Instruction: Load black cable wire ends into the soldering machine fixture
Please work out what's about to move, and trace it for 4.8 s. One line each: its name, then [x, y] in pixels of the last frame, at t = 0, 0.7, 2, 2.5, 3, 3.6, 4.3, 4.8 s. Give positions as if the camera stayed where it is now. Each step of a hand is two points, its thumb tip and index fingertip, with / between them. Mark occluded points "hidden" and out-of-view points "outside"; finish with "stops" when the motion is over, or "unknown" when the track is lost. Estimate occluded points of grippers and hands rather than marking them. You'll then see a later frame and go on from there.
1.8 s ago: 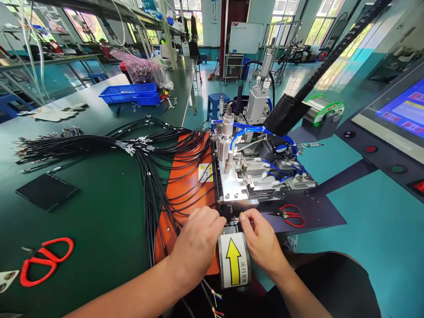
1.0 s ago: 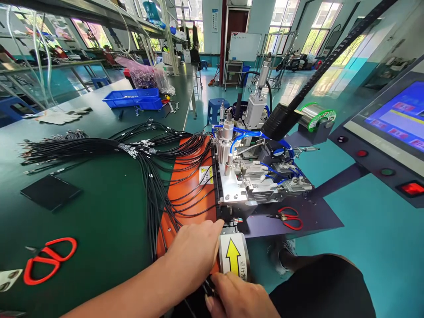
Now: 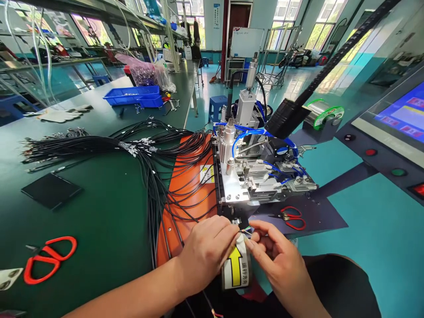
black cable with colored wire ends: [241, 231] [235, 225] [234, 225] [234, 224] [235, 229] [238, 226] [238, 221] [237, 220]
left hand: [238, 239]/[240, 237] [232, 232]/[233, 236] [231, 231]/[231, 234] [232, 231]/[231, 237] [233, 235]/[233, 237] [234, 234]/[233, 239] [223, 232]/[237, 224] [224, 230]/[235, 225]
right hand: [249, 240]/[248, 228] [252, 239]/[247, 223] [247, 241]/[240, 226] [246, 242]/[240, 227] [243, 235]/[239, 237] [244, 220]/[243, 232] [245, 216]/[241, 225] [243, 216]/[241, 225]

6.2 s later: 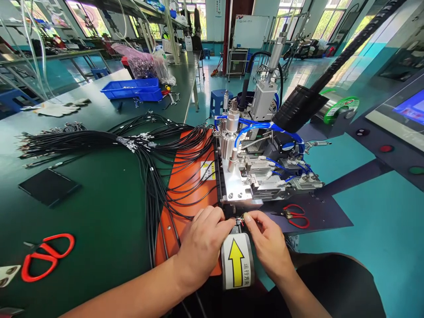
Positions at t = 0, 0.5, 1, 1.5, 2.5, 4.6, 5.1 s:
left hand: [229, 227]/[235, 226] [229, 227]/[235, 225] [230, 228]/[235, 226] [230, 227]/[235, 225] [230, 229]/[235, 225] [211, 245]/[224, 225] [233, 239]/[242, 229]
right hand: [247, 215]/[243, 221] [245, 214]/[242, 221] [248, 216]/[245, 222] [244, 221]/[241, 230] [248, 219]/[245, 227] unknown

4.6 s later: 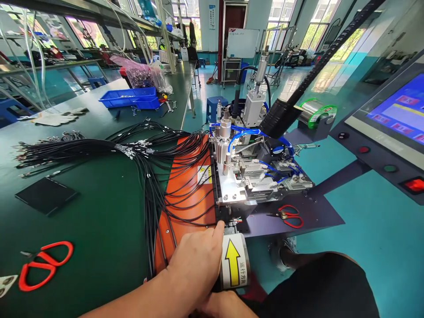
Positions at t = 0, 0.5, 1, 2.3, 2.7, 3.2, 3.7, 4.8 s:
black cable with colored wire ends: hidden hidden [242, 235] [233, 223] [236, 225] [237, 228] [237, 230] [236, 232]
left hand: [208, 247]/[221, 227] [229, 239]/[237, 229] [234, 239]/[239, 238] [228, 233]/[230, 238] [232, 236]/[235, 233] [233, 237]/[233, 242] [231, 237]/[233, 240] [229, 237]/[233, 241]

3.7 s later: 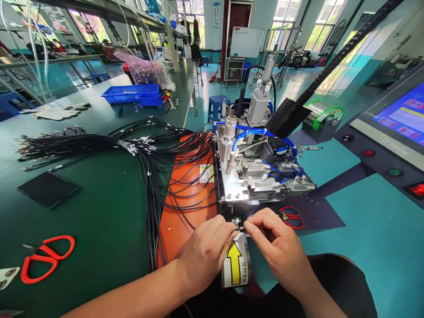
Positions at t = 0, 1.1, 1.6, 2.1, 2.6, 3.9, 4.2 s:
left hand: [234, 235]/[235, 239] [231, 235]/[236, 240] [230, 234]/[232, 239] [231, 233]/[233, 239] [230, 226]/[233, 237] [231, 228]/[234, 235] [232, 230]/[233, 238]
right hand: [249, 224]/[247, 232] [245, 228]/[244, 239] [247, 230]/[238, 235] [244, 227]/[239, 236] [240, 223]/[234, 231] [246, 234]/[239, 230] [250, 232]/[248, 230]

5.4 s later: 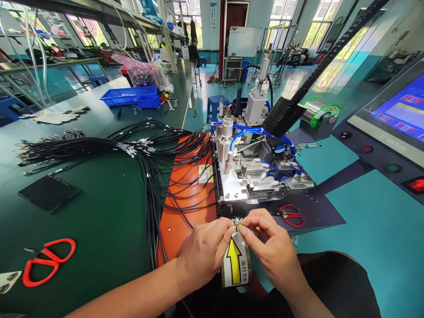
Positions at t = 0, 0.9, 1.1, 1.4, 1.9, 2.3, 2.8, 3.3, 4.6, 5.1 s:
right hand: [242, 228]/[241, 229] [241, 232]/[236, 226] [246, 233]/[240, 227] [247, 218]/[241, 220] [248, 229]/[242, 228] [247, 230]/[243, 228] [248, 227]/[247, 237] [247, 230]/[243, 227] [242, 223]/[243, 237] [248, 229]/[245, 233]

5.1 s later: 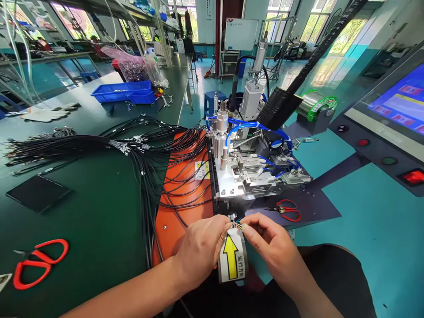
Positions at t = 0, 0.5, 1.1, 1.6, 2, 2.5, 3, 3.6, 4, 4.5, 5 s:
black cable with colored wire ends: [234, 224] [234, 224] [234, 222] [233, 217] stops
left hand: [229, 229]/[229, 234] [227, 227]/[227, 234] [228, 229]/[230, 230] [223, 224]/[231, 224] [221, 223]/[231, 220] [222, 222]/[231, 220] [221, 222]/[231, 220] [221, 226]/[229, 225] stops
right hand: [244, 225]/[241, 229] [242, 220]/[240, 225] [242, 218]/[240, 226] [242, 211]/[239, 219] [240, 210]/[238, 217] [241, 211]/[238, 217] [240, 211]/[238, 218] [240, 211]/[238, 218] [244, 213]/[242, 220] [239, 215]/[240, 225] [239, 214]/[238, 222]

